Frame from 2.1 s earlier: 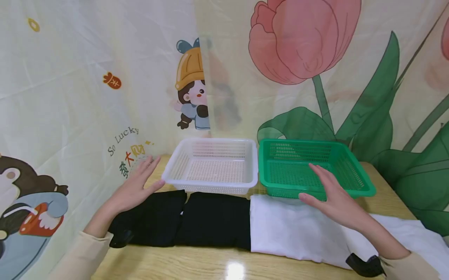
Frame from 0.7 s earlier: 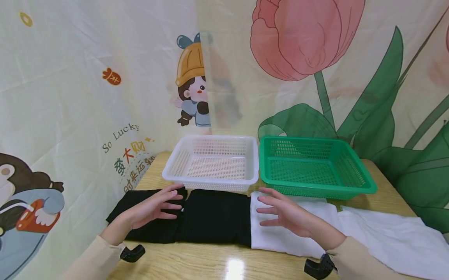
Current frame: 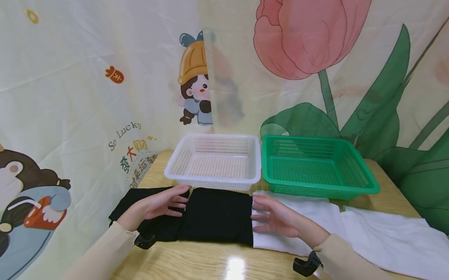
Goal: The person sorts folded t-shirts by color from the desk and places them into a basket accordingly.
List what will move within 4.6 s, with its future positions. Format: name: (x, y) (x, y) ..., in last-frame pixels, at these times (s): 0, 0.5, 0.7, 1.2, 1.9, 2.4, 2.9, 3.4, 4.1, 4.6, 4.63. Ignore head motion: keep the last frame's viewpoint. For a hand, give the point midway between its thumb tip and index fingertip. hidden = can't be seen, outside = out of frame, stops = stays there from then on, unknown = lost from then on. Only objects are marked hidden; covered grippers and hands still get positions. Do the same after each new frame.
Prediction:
folded black t-shirt: (217, 215) (217, 215) (217, 215) (217, 215) (216, 216) (217, 216) (214, 212) (211, 191) (215, 164) (214, 158) (214, 158)
left hand: (185, 188) (193, 190) (198, 191) (197, 195) (199, 202) (199, 202) (193, 195) (189, 175) (194, 149) (193, 143) (193, 143)
right hand: (254, 198) (251, 198) (250, 198) (248, 200) (233, 204) (231, 206) (230, 200) (231, 181) (236, 155) (232, 150) (232, 149)

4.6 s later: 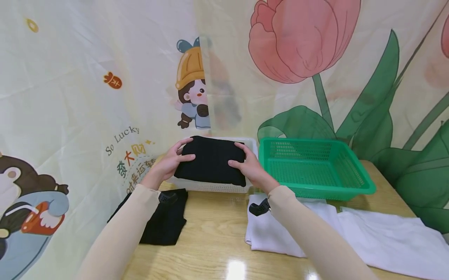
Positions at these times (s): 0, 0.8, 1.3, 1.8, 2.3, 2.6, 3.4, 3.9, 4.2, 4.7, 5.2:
left hand: (191, 146) (194, 147) (195, 151) (194, 151) (195, 153) (195, 155) (195, 158) (191, 152) (184, 151) (164, 161) (141, 178)
right hand: (230, 152) (228, 152) (227, 154) (225, 153) (225, 156) (224, 157) (224, 161) (225, 159) (223, 155) (227, 159) (228, 175)

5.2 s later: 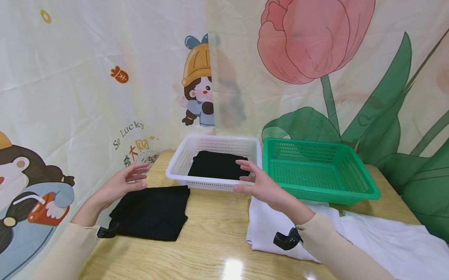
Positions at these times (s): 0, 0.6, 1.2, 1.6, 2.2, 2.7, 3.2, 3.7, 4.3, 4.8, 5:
folded black t-shirt: (152, 213) (152, 213) (152, 213) (152, 213) (152, 213) (166, 214) (175, 216) (177, 218) (178, 216) (181, 214) (183, 212)
left hand: (145, 174) (132, 192) (127, 200) (130, 202) (132, 204) (143, 207) (152, 207) (156, 208) (161, 206) (162, 201) (163, 198)
right hand: (233, 174) (223, 195) (219, 202) (216, 205) (208, 210) (199, 212) (196, 211) (194, 213) (194, 211) (199, 208) (202, 205)

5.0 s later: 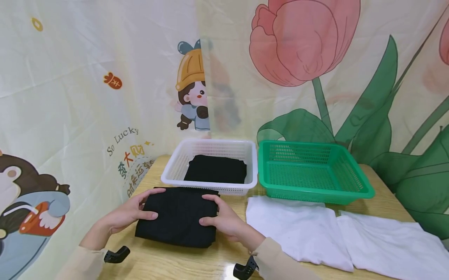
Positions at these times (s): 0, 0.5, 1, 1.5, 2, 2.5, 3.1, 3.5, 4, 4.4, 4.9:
folded black t-shirt: (179, 217) (180, 206) (195, 180) (206, 162) (212, 158) (213, 163) (213, 167) stops
left hand: (158, 203) (158, 190) (171, 166) (183, 150) (193, 146) (195, 152) (196, 158) (195, 161) (195, 163) (195, 162) (195, 152)
right hand: (198, 210) (203, 197) (215, 170) (223, 154) (228, 151) (228, 157) (227, 161) (227, 163) (225, 163) (227, 162) (231, 154)

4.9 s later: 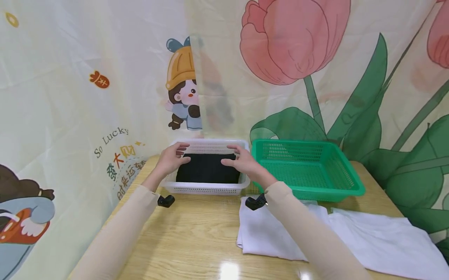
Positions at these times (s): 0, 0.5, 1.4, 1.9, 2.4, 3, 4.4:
folded white t-shirt: (287, 230) (287, 230) (287, 230) (287, 230) (286, 233) (280, 234) (282, 237)
left hand: (187, 152) (203, 164) (235, 210) (242, 214) (244, 216) (243, 217) (250, 224)
right hand: (223, 154) (266, 162) (327, 212) (325, 218) (323, 219) (314, 224) (305, 228)

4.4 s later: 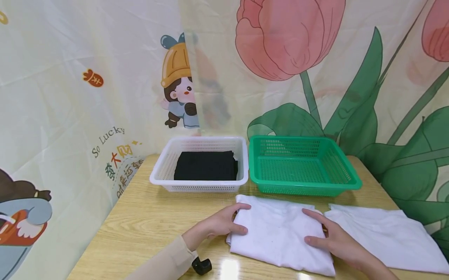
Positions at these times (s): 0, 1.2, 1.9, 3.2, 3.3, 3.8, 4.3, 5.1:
folded white t-shirt: (280, 233) (299, 221) (309, 186) (306, 160) (306, 161) (303, 163) (299, 165) (298, 169)
left hand: (249, 221) (261, 208) (272, 176) (279, 151) (280, 152) (278, 155) stops
right hand: (303, 224) (326, 207) (341, 174) (327, 152) (328, 153) (323, 154) (318, 157) (318, 160)

